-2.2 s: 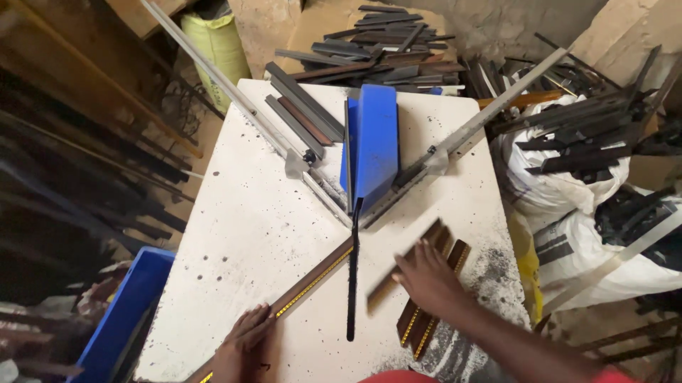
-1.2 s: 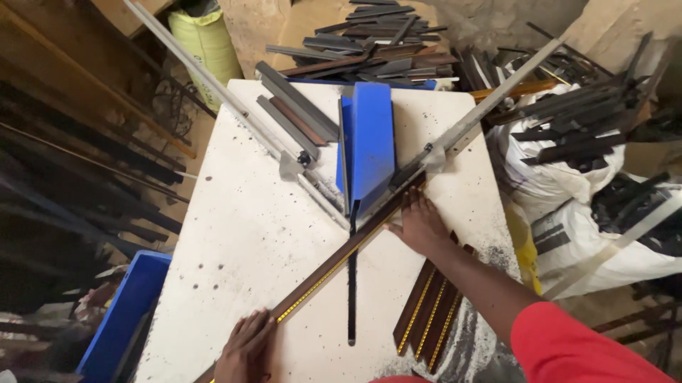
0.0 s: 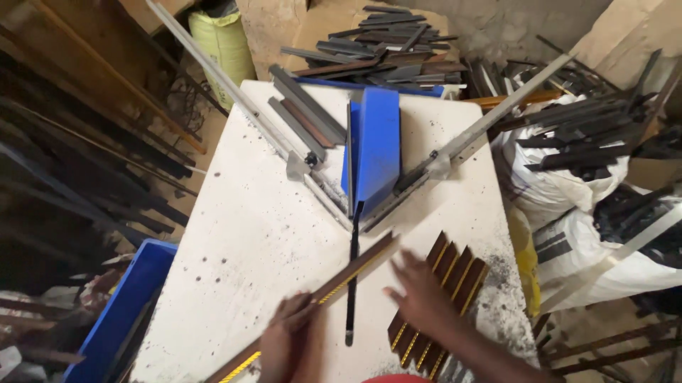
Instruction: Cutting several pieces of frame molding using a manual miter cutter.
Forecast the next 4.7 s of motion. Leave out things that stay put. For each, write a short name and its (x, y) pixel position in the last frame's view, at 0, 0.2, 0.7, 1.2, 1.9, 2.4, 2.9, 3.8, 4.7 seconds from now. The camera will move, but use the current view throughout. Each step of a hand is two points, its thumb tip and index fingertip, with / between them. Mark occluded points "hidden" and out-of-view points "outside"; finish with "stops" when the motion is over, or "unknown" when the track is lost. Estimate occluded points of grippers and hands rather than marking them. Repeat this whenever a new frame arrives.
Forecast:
brown gold-trimmed molding strip: (304, 309) (320, 297) (316, 275) (298, 278) (285, 316) (324, 278) (324, 274) (271, 319) (326, 275)
mitered brown molding piece: (419, 289) (427, 304) stops
mitered brown molding piece: hidden hidden hidden hidden (415, 285) (425, 302) stops
mitered brown molding piece: hidden hidden hidden hidden hidden hidden hidden (405, 277) (417, 301)
left hand: (306, 318)/(314, 300) (332, 312)/(340, 295) (266, 356)/(265, 318) (263, 324)/(272, 298) (287, 327)/(295, 309) (293, 323)/(299, 305) (258, 342)/(259, 324) (263, 337)/(270, 322) (264, 345)/(267, 319)
right hand: (386, 289)/(395, 260) (372, 275)/(386, 245) (386, 231)/(408, 199) (383, 217)/(409, 203) (395, 293)/(411, 260) (390, 240)/(402, 213) (386, 234)/(403, 205) (388, 285)/(395, 255) (387, 235)/(405, 208)

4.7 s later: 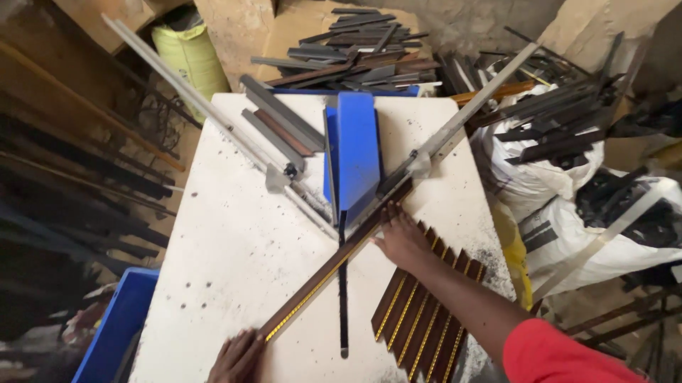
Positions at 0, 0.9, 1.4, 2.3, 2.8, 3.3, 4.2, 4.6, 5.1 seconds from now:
brown gold-trimmed molding strip: (314, 283) (255, 338) (305, 320) (290, 300) (253, 336) (301, 323) (291, 301) (288, 303) (281, 337)
mitered brown molding piece: hidden (372, 272) (394, 323) stops
mitered brown molding piece: hidden hidden hidden hidden (379, 253) (392, 299) stops
left hand: (258, 362)/(259, 335) (252, 350)/(258, 332) (320, 315)/(323, 301) (259, 341)/(264, 326) (263, 342)/(265, 326) (321, 310)/(322, 296) (263, 341)/(266, 325) (267, 337)/(268, 322) (305, 320)/(307, 308)
right hand: (372, 236)/(387, 207) (369, 259)/(378, 229) (360, 289)/(368, 259) (372, 230)/(390, 202) (369, 253)/(377, 218) (358, 288)/(368, 256) (373, 229)/(392, 194) (374, 229)/(393, 204) (373, 281)/(382, 251)

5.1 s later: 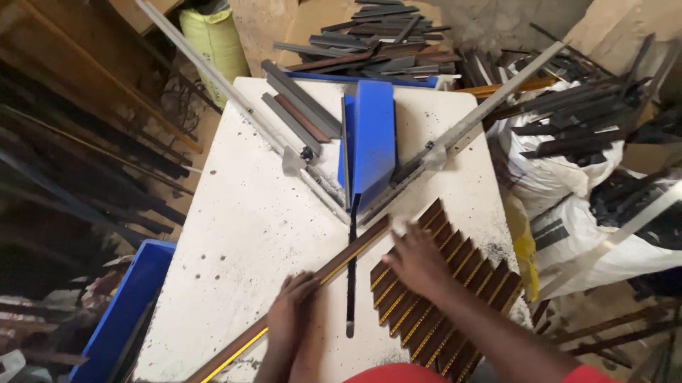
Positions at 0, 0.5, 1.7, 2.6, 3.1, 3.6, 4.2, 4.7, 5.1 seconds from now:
brown gold-trimmed molding strip: (290, 302) (326, 264) (287, 291) (375, 214) (375, 212) (375, 220) (383, 226) (355, 219) (313, 226)
short brown molding offcut: hidden hidden hidden hidden hidden (339, 265) (339, 265) (337, 327) (325, 333)
left hand: (314, 289)/(316, 278) (292, 304)/(293, 290) (285, 302)/(287, 290) (253, 296)/(250, 282) (244, 293)/(241, 281) (248, 296)/(246, 285) (294, 283)/(291, 268) (320, 300)/(335, 280) (338, 231)/(320, 211)
right hand: (382, 257)/(392, 230) (391, 217)/(402, 203) (412, 227)/(396, 219) (398, 213)/(406, 199) (387, 213)/(406, 194) (386, 215)/(406, 200) (403, 217)/(410, 204) (410, 224)/(400, 210) (389, 270)/(383, 241)

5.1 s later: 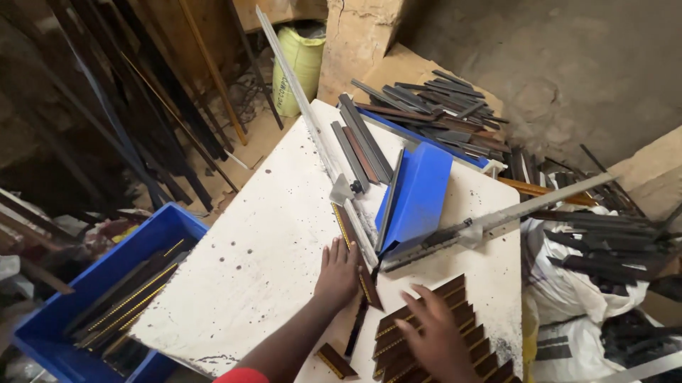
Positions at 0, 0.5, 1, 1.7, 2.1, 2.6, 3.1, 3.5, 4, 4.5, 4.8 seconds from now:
brown gold-trimmed molding strip: (356, 257) (363, 250) (366, 240) (359, 241) (286, 292) (228, 305) stops
mitered brown molding piece: (420, 316) (420, 316) (420, 316) (420, 316) (420, 316) (420, 316) (420, 316) (420, 316) (421, 340) (360, 295) (349, 278)
mitered brown molding piece: (421, 303) (421, 303) (421, 303) (424, 301) (420, 290) (362, 276) (362, 248) (356, 240) (339, 259) (269, 311) (242, 307)
left hand: (359, 267)/(349, 242) (349, 254)/(355, 231) (361, 254)/(357, 217) (361, 253)/(355, 215) (310, 288)/(306, 265) (362, 280)/(354, 254) (359, 265)/(353, 224) (360, 255)/(351, 214) (361, 268)/(347, 228) (309, 312)/(313, 282) (344, 295)/(343, 266)
right hand: (399, 325)/(403, 294) outside/(496, 362) (498, 369)/(506, 340) (464, 284)/(450, 266) (451, 304)/(451, 291) (453, 329)/(450, 315) (532, 375)/(528, 357) outside/(539, 365) (460, 316)/(451, 299) (400, 320)/(398, 308) (418, 345)/(417, 330)

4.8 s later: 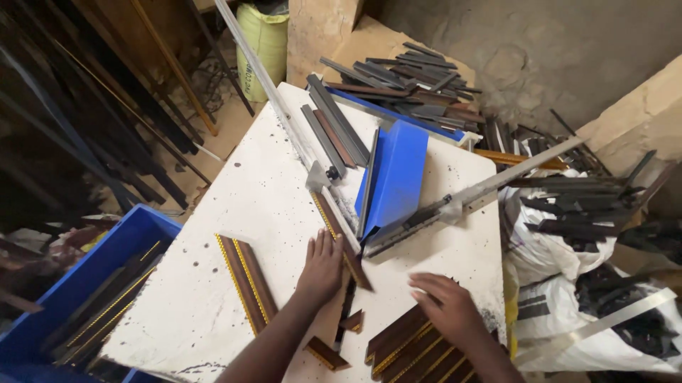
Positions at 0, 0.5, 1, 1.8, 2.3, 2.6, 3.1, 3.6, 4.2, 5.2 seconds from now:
mitered brown molding piece: (422, 290) (422, 290) (422, 290) (422, 290) (422, 290) (422, 290) (422, 290) (414, 304) (336, 255) (335, 204)
mitered brown molding piece: (342, 240) (351, 212) (344, 204) (252, 272) (240, 261) stops
mitered brown molding piece: hidden hidden hidden (377, 254) (337, 221) (342, 215) (340, 205) (301, 254) (246, 263) (246, 263)
left hand: (339, 260)/(335, 234) (348, 232)/(343, 197) (348, 221)/(340, 185) (298, 284)/(290, 259) (341, 229)/(335, 209) (339, 231)/(338, 196) (346, 222)/(336, 180) (325, 257)/(314, 226) (342, 272)/(329, 244) (343, 225)/(334, 187)
right hand: (415, 296)/(412, 283) (480, 309)/(480, 294) (478, 302)/(477, 287) (420, 281)/(416, 259) (452, 306)/(459, 280) (476, 332)/(485, 306) (474, 306)/(479, 285) (457, 282)/(450, 271) (388, 296)/(387, 282) (478, 307)/(476, 295)

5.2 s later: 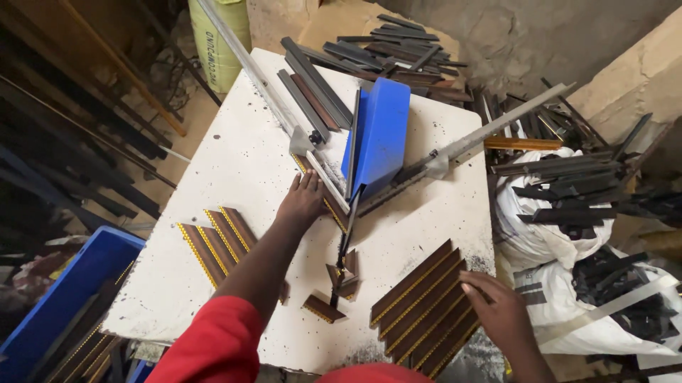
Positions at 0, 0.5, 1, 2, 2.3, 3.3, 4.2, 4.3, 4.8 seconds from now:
mitered brown molding piece: (423, 309) (423, 309) (423, 309) (423, 309) (423, 309) (423, 309) (423, 309) (423, 309) (414, 322)
mitered brown molding piece: (419, 296) (419, 296) (419, 296) (419, 296) (411, 289) (323, 231) (311, 192) (312, 190) (281, 231)
mitered brown molding piece: (411, 284) (407, 295) (311, 245) (314, 181) (314, 189) (226, 227) stops
mitered brown molding piece: (321, 195) (287, 228) (204, 232) stops
left hand: (330, 215)/(318, 177) (312, 245)/(304, 217) (322, 259)/(309, 235) (327, 210)/(313, 168) (326, 213)/(312, 171) (330, 240)/(318, 217) (322, 210)/(312, 176) (325, 207)/(313, 171) (313, 248)/(298, 224)
right hand: (466, 286)/(464, 274) (449, 270)/(444, 260) (369, 266)/(368, 256) (473, 279)/(471, 266) (451, 271)/(442, 250) (423, 274)/(422, 264) (471, 285)/(471, 275) (465, 279)/(464, 269) (464, 292)/(464, 285)

